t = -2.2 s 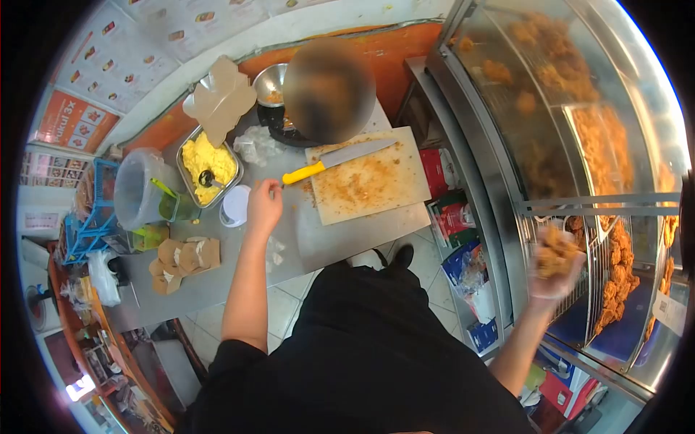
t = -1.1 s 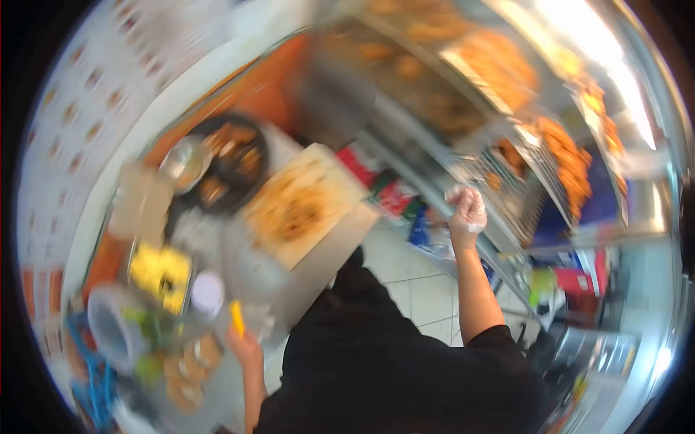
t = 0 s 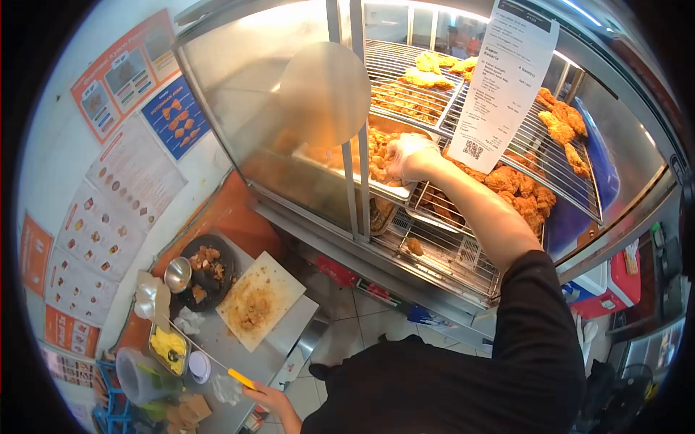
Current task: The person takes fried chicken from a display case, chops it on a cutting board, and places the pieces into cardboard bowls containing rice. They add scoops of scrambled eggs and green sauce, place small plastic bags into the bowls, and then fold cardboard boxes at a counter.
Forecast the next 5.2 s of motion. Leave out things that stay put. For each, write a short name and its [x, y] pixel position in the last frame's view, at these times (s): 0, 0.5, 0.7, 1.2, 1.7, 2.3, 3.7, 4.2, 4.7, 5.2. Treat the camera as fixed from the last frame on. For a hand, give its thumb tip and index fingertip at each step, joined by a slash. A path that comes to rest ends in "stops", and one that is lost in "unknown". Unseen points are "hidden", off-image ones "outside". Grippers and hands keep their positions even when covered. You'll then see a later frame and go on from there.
yellow-handled knife: [215, 361] [196, 344] [177, 344] [157, 358] [150, 373] [150, 359] [185, 324] [240, 263] [243, 301] [238, 297]
handful of fried chicken: [391, 158] [420, 128] [394, 197] [227, 312] [236, 309] hidden hidden hidden hidden hidden
left hand: [254, 380]/[246, 379] [228, 363]/[222, 360] [208, 369]/[203, 366] [187, 387]/[184, 384] [181, 397]/[178, 394] [181, 388]/[176, 384] [201, 349]/[197, 343] [228, 336]/[219, 327] [231, 318]/[222, 313] [233, 312]/[219, 308]
right hand: [392, 174]/[396, 155] [438, 108]/[416, 106] [389, 167]/[376, 167] [218, 308]/[217, 300] [232, 307]/[231, 299] [227, 308]/[228, 301] [344, 209]/[338, 217] [241, 297]/[242, 292] [241, 287]/[255, 277] [241, 287]/[258, 279]

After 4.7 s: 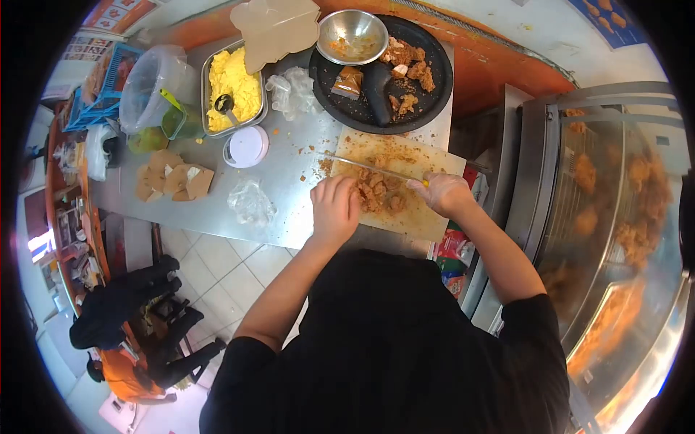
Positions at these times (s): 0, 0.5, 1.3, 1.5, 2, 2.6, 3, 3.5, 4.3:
yellow-handled knife: [386, 171] [387, 163] [376, 166] [379, 177] [384, 174] [383, 179] [380, 178] [379, 185] [383, 206]
left hand: [358, 193]/[355, 172] [362, 172]/[353, 144] [350, 173]/[344, 145] [355, 186]/[349, 160] [357, 179]/[348, 150] [356, 185]/[351, 155] [352, 187]/[348, 159] [351, 192]/[346, 164] [358, 210]/[355, 185]
right hand: [412, 178]/[431, 179] [408, 170]/[428, 179] [403, 175]/[425, 184] [408, 186]/[428, 194] [409, 187]/[431, 197] [410, 188]/[427, 199] [406, 190]/[427, 193] [402, 198]/[423, 201] [405, 221]/[425, 226]

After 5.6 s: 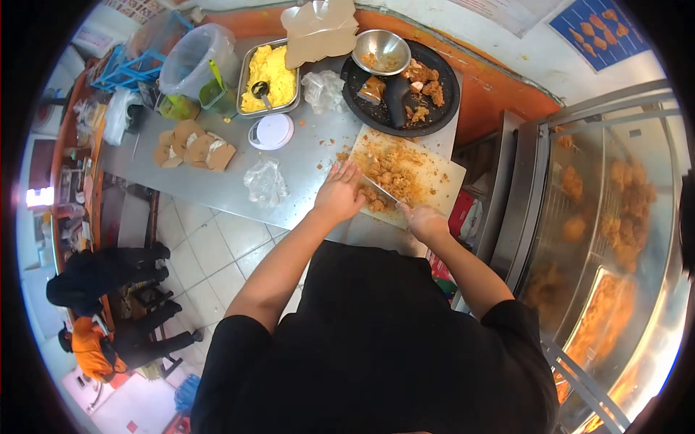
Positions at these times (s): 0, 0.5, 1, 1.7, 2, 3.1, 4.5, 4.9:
yellow-handled knife: [381, 191] [373, 200] [372, 198] [367, 191] [367, 196] [370, 213] [402, 187] [377, 196]
left hand: [358, 190]/[356, 165] [346, 194]/[350, 172] [348, 182]/[355, 162] [343, 183]/[346, 161] [339, 202]/[338, 179] [342, 216]/[341, 191] [374, 194]/[365, 179] [350, 187]/[354, 160]
right hand: [401, 203]/[416, 214] [390, 214]/[404, 225] [386, 213]/[399, 228] [383, 205]/[398, 220] [387, 205]/[408, 213] [388, 223]/[407, 229] [425, 210]/[433, 221] [400, 215]/[410, 231]

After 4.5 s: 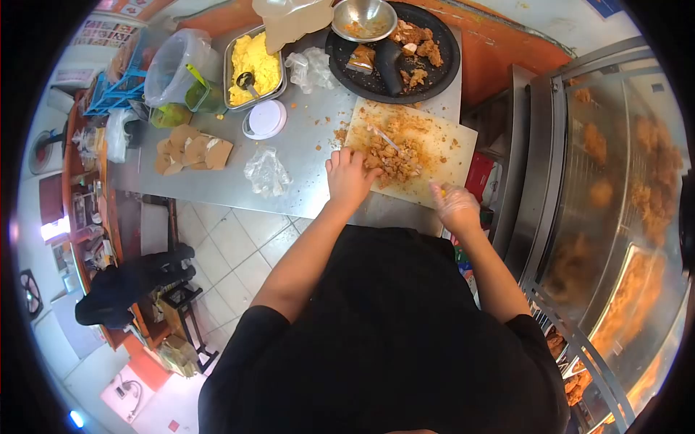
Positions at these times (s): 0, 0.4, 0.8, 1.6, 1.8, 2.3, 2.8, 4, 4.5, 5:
yellow-handled knife: [407, 158] [380, 171] [376, 169] [406, 116] [400, 116] [415, 121] stops
handful of chopped chicken: hidden hidden hidden hidden hidden hidden [405, 159] [272, 148] stops
cardboard bowl with rice: [208, 152] [208, 152] [208, 152] [208, 152] [208, 152] [208, 152] [222, 157] [270, 143] stops
crumpled clear plastic glove: [267, 171] [267, 171] [267, 171] [267, 171] [267, 171] [267, 171] [267, 171] [267, 171] [267, 171] [319, 182]
left hand: [377, 170]/[364, 155] [349, 166]/[348, 136] [347, 162]/[348, 135] [297, 243]/[294, 237] [328, 308]/[337, 313] [211, 200]/[218, 206] [224, 167]/[228, 160] [259, 156]/[262, 143] [254, 166]/[250, 158] [314, 200]/[314, 192]
right hand: [433, 183]/[445, 193] [406, 190]/[420, 206] [397, 186]/[413, 201] [427, 128]/[445, 125] [429, 129]/[441, 120] [396, 180]/[391, 139] [390, 172]/[392, 138] [253, 151]/[250, 134] [368, 172]/[381, 137] [375, 174]/[370, 154]

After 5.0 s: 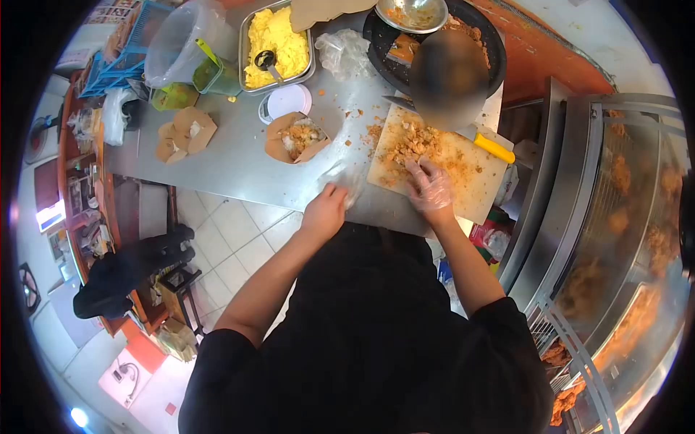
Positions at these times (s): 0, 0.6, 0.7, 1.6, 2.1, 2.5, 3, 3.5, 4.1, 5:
pile of fried chicken pieces: [413, 145] [413, 145] [413, 145] [413, 145] [413, 145] [413, 145] [409, 154] [451, 160] [324, 179] [324, 179]
cardboard bowl with rice: [194, 128] [194, 128] [194, 128] [202, 130] [255, 181] [297, 196] [332, 180] stops
crumpled clear plastic glove: [345, 179] [380, 141] [380, 141] [362, 140] [360, 121] stops
left hand: [343, 202]/[343, 193] [219, 162]/[214, 151] [181, 167]/[180, 161] [199, 145]/[208, 143] [248, 197]/[254, 196] [293, 215]/[297, 209] [325, 200]/[326, 194] [321, 199]/[319, 198] [313, 190]/[316, 185] [268, 198]/[284, 195]
right hand: [412, 179]/[411, 159] [453, 156]/[438, 153] [404, 140]/[393, 143] [375, 137]/[383, 139] [418, 153]/[437, 129] [392, 155]/[419, 116] [407, 149]/[407, 130] [462, 143]/[445, 135] [422, 182]/[449, 161] [419, 138]/[423, 128]

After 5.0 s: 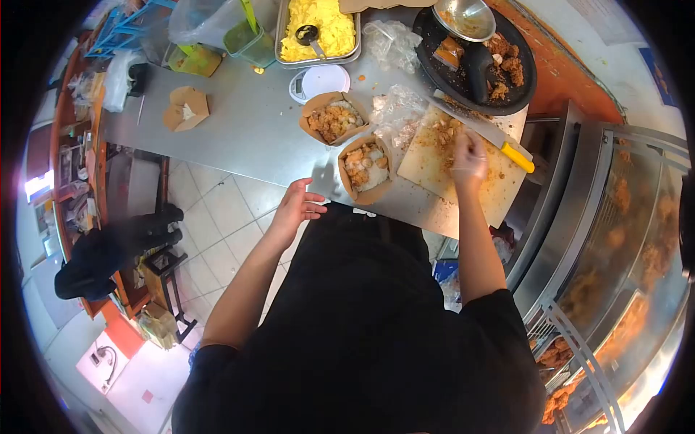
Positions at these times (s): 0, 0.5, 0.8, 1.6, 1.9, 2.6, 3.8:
pile of fried chicken pieces: [359, 166] [359, 166] [359, 166] [346, 170] [281, 171] [259, 99] [259, 99]
cardboard bowl with rice: [366, 168] [366, 168] [366, 168] [351, 173] [285, 172] [261, 98] [261, 98]
cardboard bowl with rice: [186, 110] [186, 110] [186, 110] [186, 110] [186, 110] [198, 109] [344, 185]
left hand: [299, 179]/[311, 178] [308, 160]/[322, 166] [310, 156]/[320, 163] [326, 182]/[329, 180] [260, 182]/[267, 180] [184, 108]/[183, 107] [323, 182]/[322, 172]
right hand: [456, 138]/[461, 130] [388, 157]/[390, 154] [433, 165]/[430, 165] [453, 165]/[454, 156] [446, 170]/[451, 158] [449, 193]/[458, 189] [441, 112]/[439, 110]

